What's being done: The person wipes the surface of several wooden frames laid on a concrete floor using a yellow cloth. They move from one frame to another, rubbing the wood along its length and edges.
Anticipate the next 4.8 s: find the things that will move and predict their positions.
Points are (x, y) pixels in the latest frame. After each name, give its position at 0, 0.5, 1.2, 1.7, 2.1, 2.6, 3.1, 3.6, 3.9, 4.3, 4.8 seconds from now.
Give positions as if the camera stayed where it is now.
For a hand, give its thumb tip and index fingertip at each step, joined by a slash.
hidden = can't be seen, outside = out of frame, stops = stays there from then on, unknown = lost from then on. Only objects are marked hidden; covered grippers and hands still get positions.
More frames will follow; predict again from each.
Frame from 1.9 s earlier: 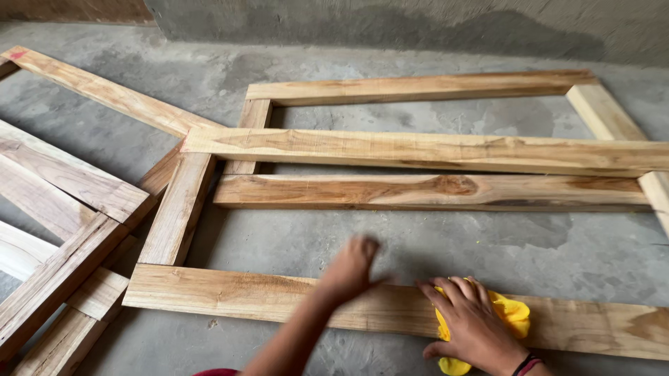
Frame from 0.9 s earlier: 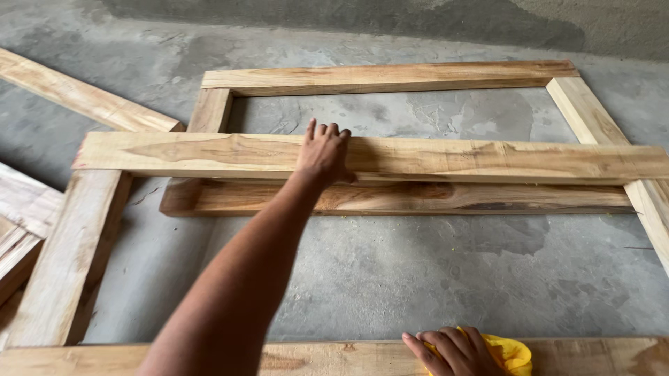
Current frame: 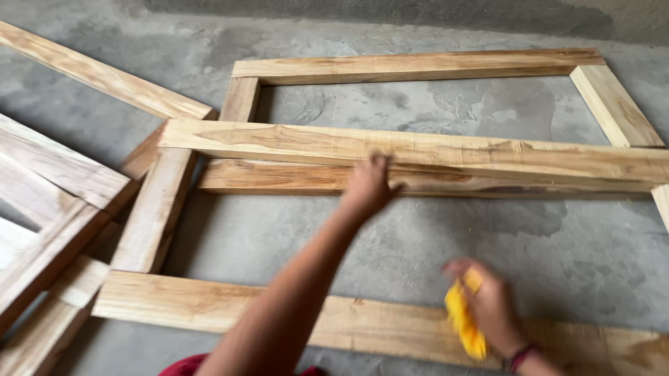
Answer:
yellow cloth: (464, 315) (384, 327) (408, 319) (401, 297) (392, 213) (388, 187) (417, 295) (426, 291) (437, 290) (451, 292) (446, 283)
pale wooden frame with red-marked corner: (418, 235) (418, 235) (433, 232) (429, 217) (384, 200) (384, 200) (411, 218) (426, 210) (425, 203) (434, 195) (434, 195)
wooden frame with dark knotted rail: (423, 120) (423, 120) (423, 120) (423, 120) (415, 113) (409, 103) (429, 111) stops
left hand: (405, 189)/(390, 157) (377, 304)/(386, 287) (373, 345)/(375, 283) (342, 239)/(344, 222) (281, 189)/(284, 190) (294, 162)/(290, 163) (383, 334)/(387, 269) (384, 317)/(387, 256) (394, 316)/(385, 254) (453, 292)/(433, 253) (427, 275)/(426, 269)
right hand: (455, 275)/(449, 265) (391, 319)/(387, 293) (410, 352)/(403, 284) (400, 311)/(398, 268) (387, 202)/(388, 179) (394, 171)/(385, 158) (423, 347)/(412, 285) (439, 327)/(410, 266) (438, 316)/(424, 267) (458, 292)/(460, 254) (452, 289)/(437, 256)

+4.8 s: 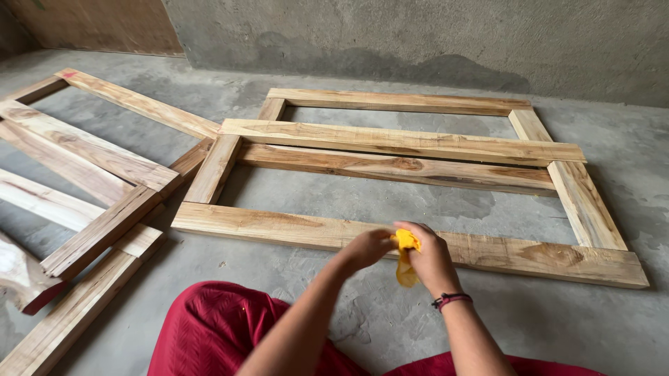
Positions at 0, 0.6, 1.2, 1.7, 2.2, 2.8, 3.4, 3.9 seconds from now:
yellow cloth: (406, 249) (405, 250) (390, 247) (400, 237) (390, 245) (425, 243) (381, 227) (312, 224)
left hand: (394, 247)/(394, 247) (344, 306)/(344, 289) (381, 246)/(384, 247) (370, 274)/(356, 234) (347, 271)/(352, 237) (351, 279)/(339, 235) (383, 228)/(385, 220) (313, 233)/(299, 213)
right hand: (407, 247)/(396, 220) (409, 242)/(404, 221) (389, 259)/(392, 231) (409, 250)/(407, 228) (398, 246)/(393, 235) (424, 257)/(423, 241) (381, 241)/(391, 211) (395, 266)/(401, 236)

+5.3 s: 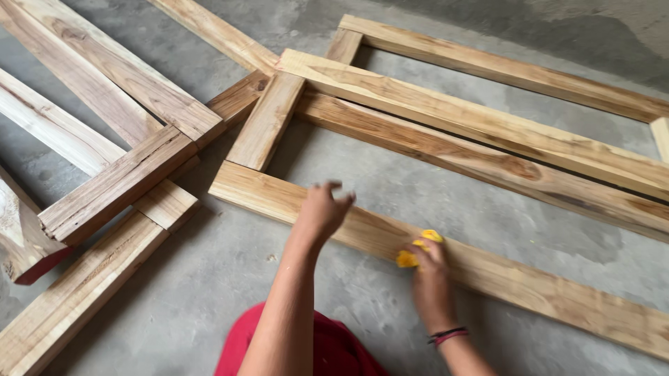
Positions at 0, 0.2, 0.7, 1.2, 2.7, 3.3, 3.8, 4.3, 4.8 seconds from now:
yellow cloth: (418, 249) (358, 230) (361, 228) (272, 191) (246, 198) (211, 163) (293, 202) (231, 173) (288, 189)
left hand: (352, 196)/(340, 186) (326, 173)/(316, 165) (278, 177)/(262, 170) (236, 186)/(218, 170) (198, 177)/(210, 178) (196, 176)/(210, 179) (207, 170)/(230, 173) stops
right hand: (422, 267)/(406, 245) (360, 240)/(348, 224) (375, 243)/(354, 220) (282, 207)/(262, 180) (259, 204)/(235, 194) (215, 167)/(206, 164) (303, 213)/(287, 207) (236, 179)/(228, 177) (299, 197)/(281, 193)

